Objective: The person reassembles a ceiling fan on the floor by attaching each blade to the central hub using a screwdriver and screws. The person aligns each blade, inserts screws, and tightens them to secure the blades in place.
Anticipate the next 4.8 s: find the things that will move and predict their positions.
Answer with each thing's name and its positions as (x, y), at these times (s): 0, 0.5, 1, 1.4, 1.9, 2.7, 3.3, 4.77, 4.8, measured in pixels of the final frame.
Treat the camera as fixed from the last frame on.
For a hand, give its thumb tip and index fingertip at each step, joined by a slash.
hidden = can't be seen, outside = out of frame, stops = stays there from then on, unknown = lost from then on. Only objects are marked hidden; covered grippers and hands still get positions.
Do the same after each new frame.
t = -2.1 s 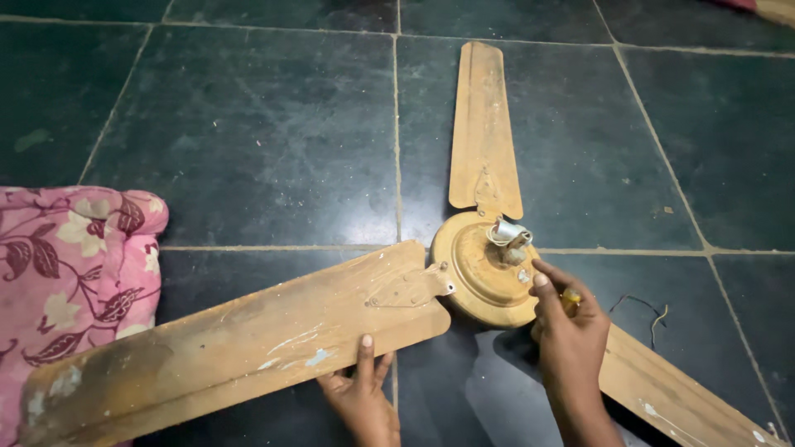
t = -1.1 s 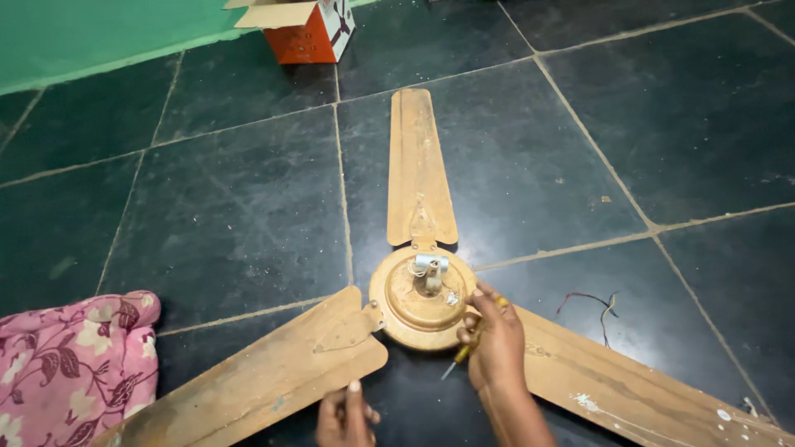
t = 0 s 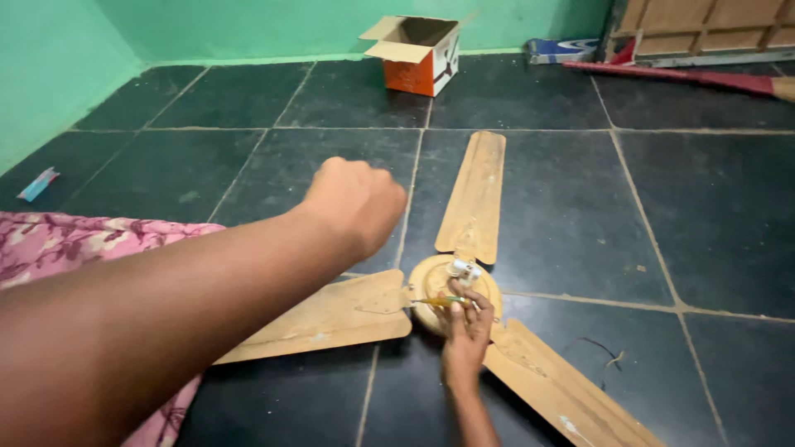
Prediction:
tan ceiling fan hub with two attached blades: (452, 293) (452, 293) (452, 293) (438, 307) (436, 306) (438, 303) stops
tan fan blade with dark stained tip: (292, 323) (292, 323) (292, 323) (292, 323) (292, 323) (252, 319) (254, 321) (247, 324) (248, 325)
yellow screwdriver: (440, 302) (447, 287) (483, 325) (477, 304) (458, 281) (450, 278) (436, 274) stops
left hand: (370, 216)/(370, 220) (271, 216)/(275, 210) (367, 249)/(375, 233) (400, 267)/(407, 250) (397, 249)/(397, 235) (381, 282)/(381, 265) (387, 299)/(383, 283) stops
right hand: (458, 307)/(469, 292) (464, 303)/(476, 297) (505, 309)/(497, 299) (463, 295)/(469, 287) (443, 275)/(453, 271) (440, 278)/(449, 275) (426, 274)/(438, 269) stops

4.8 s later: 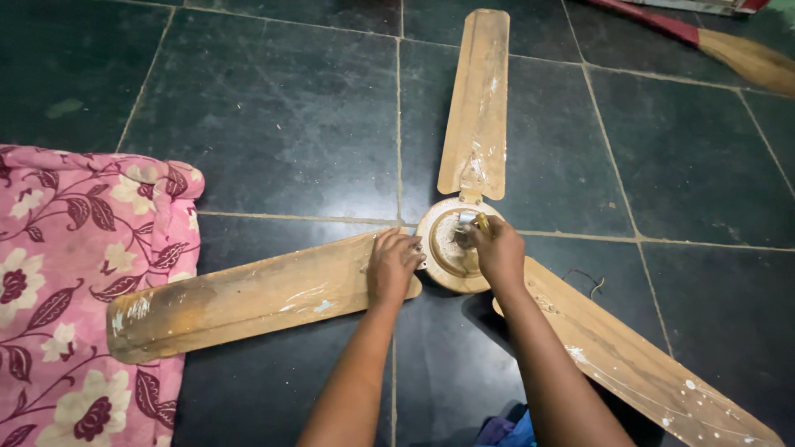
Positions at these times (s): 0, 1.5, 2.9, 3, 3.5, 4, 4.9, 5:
yellow screwdriver: (482, 223) (427, 234) (437, 232) (439, 230) (436, 232) (444, 232) (442, 240) (442, 239)
left hand: (424, 259)/(418, 240) (426, 259)/(419, 244) (429, 261)/(423, 247) (430, 261)/(424, 247) (431, 260)/(426, 245) (432, 261)/(427, 245) (437, 251)/(427, 229) (447, 251)/(435, 226)
right hand: (469, 229)/(481, 222) (435, 223)/(435, 211) (430, 223)/(455, 213) (431, 225)/(447, 207) (442, 227)/(441, 213) (436, 229)/(460, 229) (443, 221)/(464, 235) (444, 219)/(463, 234)

